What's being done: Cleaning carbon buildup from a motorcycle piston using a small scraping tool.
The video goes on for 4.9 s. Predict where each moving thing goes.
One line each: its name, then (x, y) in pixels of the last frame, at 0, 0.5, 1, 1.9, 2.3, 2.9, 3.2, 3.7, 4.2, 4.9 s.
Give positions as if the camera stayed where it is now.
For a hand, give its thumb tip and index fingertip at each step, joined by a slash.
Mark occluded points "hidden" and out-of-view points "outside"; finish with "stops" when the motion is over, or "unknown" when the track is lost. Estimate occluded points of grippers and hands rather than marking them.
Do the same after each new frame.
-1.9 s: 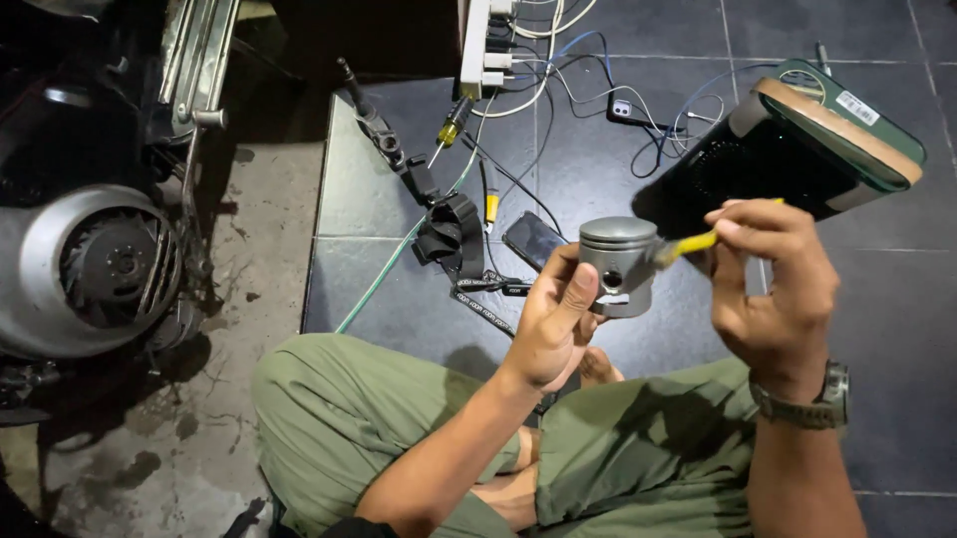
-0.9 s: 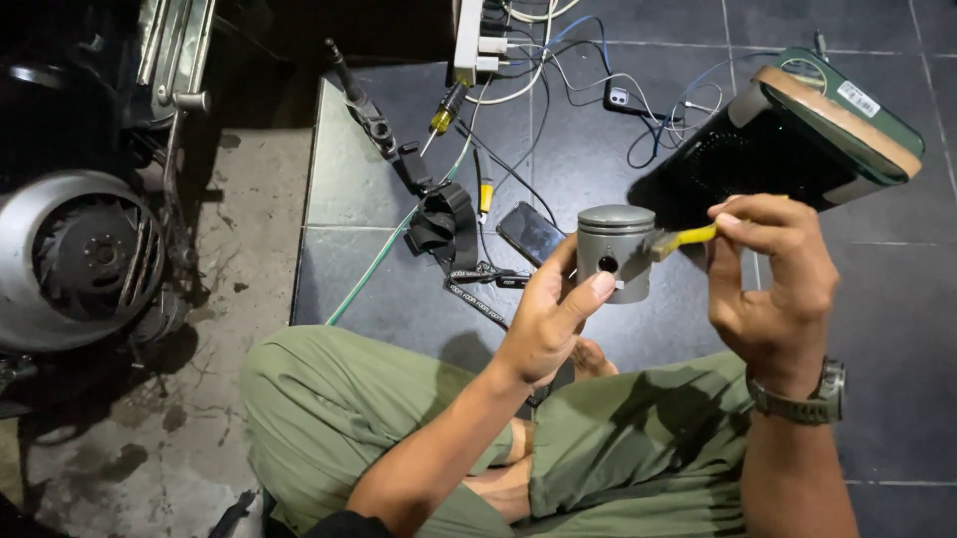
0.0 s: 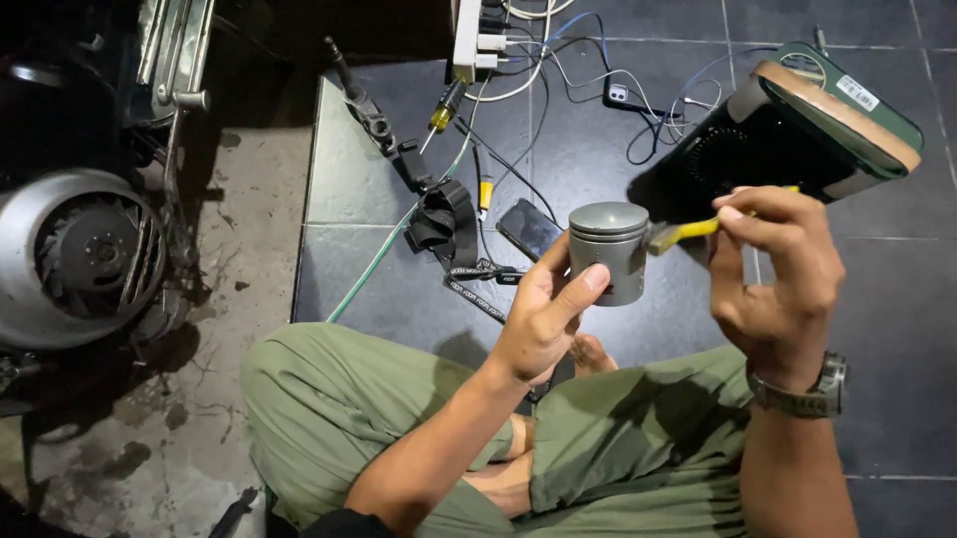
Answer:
small yellow-handled brush: (716, 224) (690, 249) (718, 221) (679, 245) (689, 234) (687, 245) (720, 226) (699, 239) (721, 222) (719, 227)
right hand: (722, 227)/(729, 221) (688, 252)/(696, 245) (720, 221)/(726, 219) (678, 252)/(686, 243) (691, 237)/(700, 231) (690, 248)/(693, 240) (722, 226)/(734, 228) (699, 241)/(707, 240) (723, 224)/(732, 225) (723, 230)/(732, 228)

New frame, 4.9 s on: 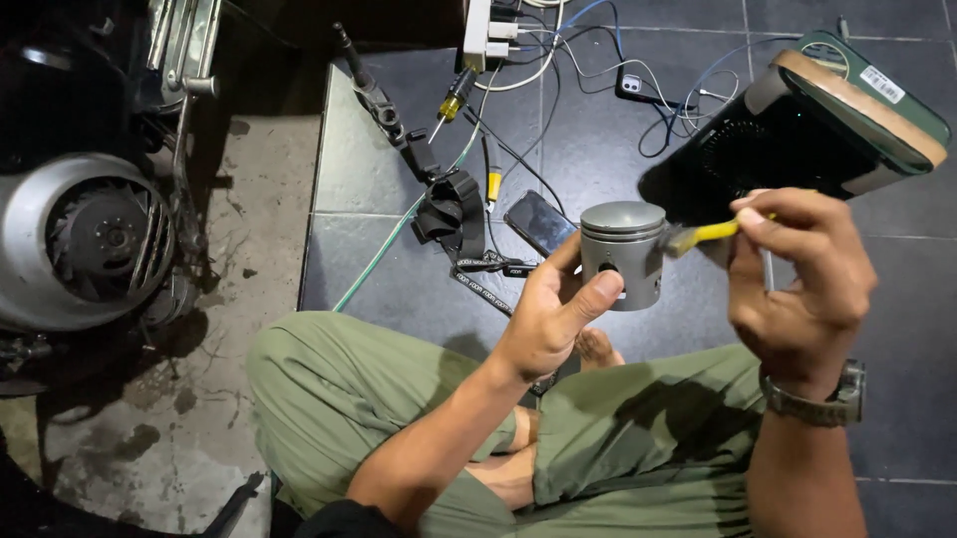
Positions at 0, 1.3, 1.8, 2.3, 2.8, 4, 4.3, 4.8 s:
gray metal piston: (622, 254) (624, 256) (618, 251) (614, 250) (618, 252) (618, 253) (637, 257) (647, 261)
small yellow-handled brush: (733, 227) (708, 251) (737, 226) (705, 246) (727, 235) (711, 256) (736, 242) (770, 243)
left hand: (612, 288)/(627, 231) (611, 287)/(623, 233) (602, 283)/(621, 231) (604, 281)/(617, 227) (598, 281)/(627, 234) (602, 279)/(627, 230) (620, 278)/(649, 240) (626, 284)/(649, 229)
right hand: (737, 231)/(746, 229) (712, 258)/(719, 252) (740, 228)/(752, 229) (707, 252)/(713, 244) (726, 241)/(742, 237) (710, 261)/(721, 252) (740, 249)/(753, 244) (775, 245)/(783, 244)

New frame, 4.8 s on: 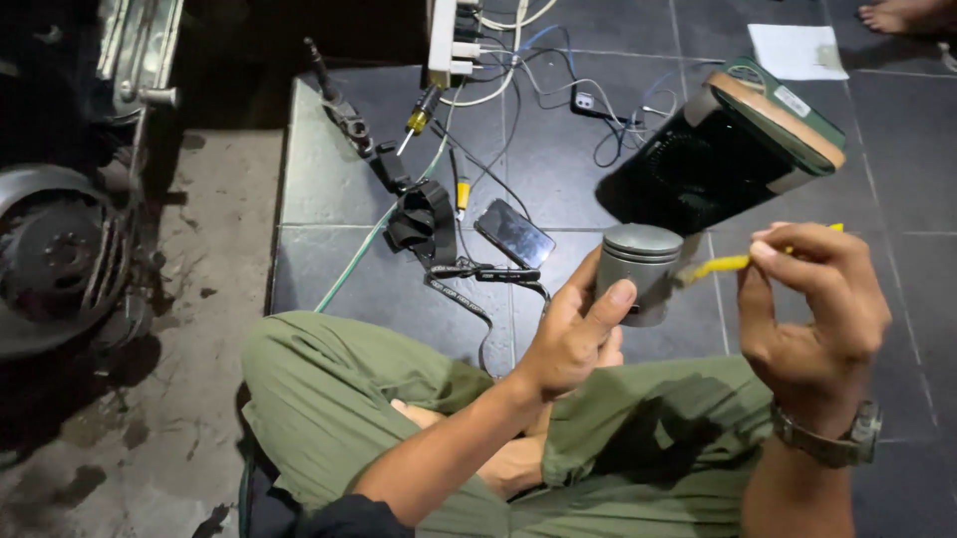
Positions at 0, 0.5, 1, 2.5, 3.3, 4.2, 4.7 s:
gray metal piston: (639, 273) (594, 289) (527, 303) (512, 308) stops
small yellow-handled brush: (746, 260) (663, 277) (573, 294) (554, 305) (562, 298) (547, 306) (561, 297)
left hand: (622, 294)/(638, 246) (578, 303)/(591, 262) (514, 307)/(525, 284) (501, 309)/(511, 287) stops
right hand: (749, 262)/(758, 260) (668, 285)/(675, 276) (581, 296)/(581, 292) (562, 309)/(562, 305) (573, 304)/(575, 300) (559, 309)/(557, 304) (569, 304)/(567, 295)

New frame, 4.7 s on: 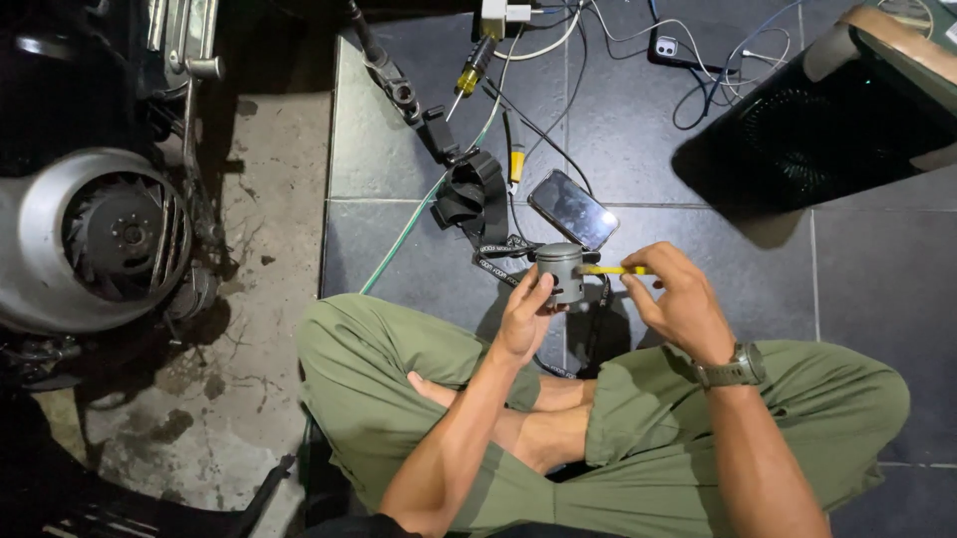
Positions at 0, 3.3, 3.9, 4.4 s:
gray metal piston: (559, 273) (593, 267) (549, 257) (555, 265)
small yellow-handled brush: (616, 271) (651, 277) (637, 274) (616, 275)
left hand: (549, 275)/(559, 253) (551, 282)/(545, 238) (527, 258)/(537, 242) (530, 258)/(550, 248)
right hand: (625, 278)/(623, 268) (600, 277)/(600, 256) (620, 291)/(628, 252) (616, 295)/(627, 272)

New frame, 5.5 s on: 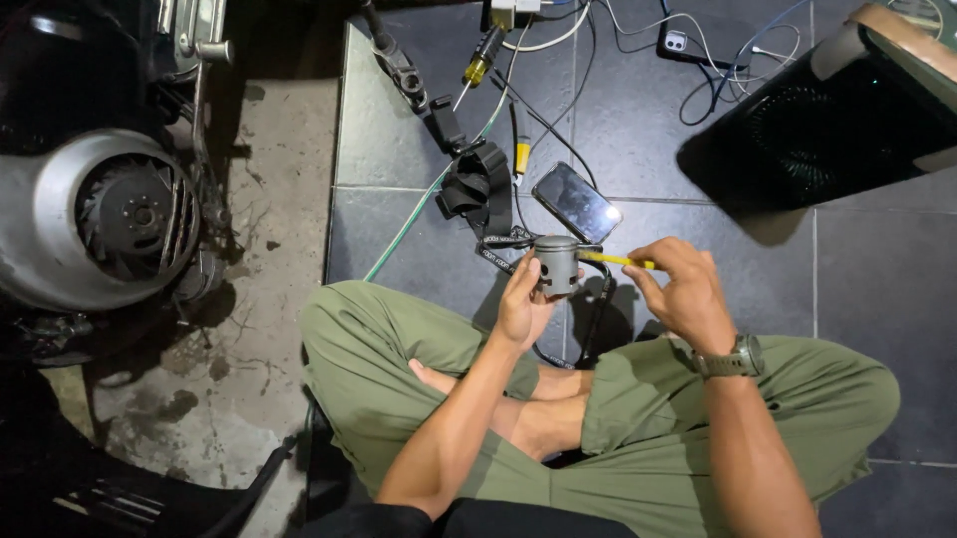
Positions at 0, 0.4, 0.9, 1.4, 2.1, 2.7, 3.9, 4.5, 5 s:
gray metal piston: (556, 265) (557, 265) (555, 266) (560, 270) (530, 283) (488, 348) (445, 191) (448, 200) (457, 200)
small yellow-handled brush: (618, 260) (611, 263) (607, 268) (593, 280) (578, 303) (546, 350) (480, 179) (498, 183) (503, 178)
left hand: (534, 262)/(548, 238) (534, 263)/(547, 239) (530, 260)/(549, 240) (534, 266)/(551, 245) (489, 284)/(510, 254) (447, 362)/(466, 300) (411, 195)/(425, 166) (416, 202)/(428, 173) (427, 202)/(440, 177)
right hand: (623, 271)/(625, 264) (617, 274)/(618, 269) (617, 277)/(617, 272) (603, 286)/(604, 282) (597, 304)/(595, 302) (581, 358)/(566, 335) (519, 179)/(495, 172) (524, 188)/(503, 172) (531, 190)/(509, 172)

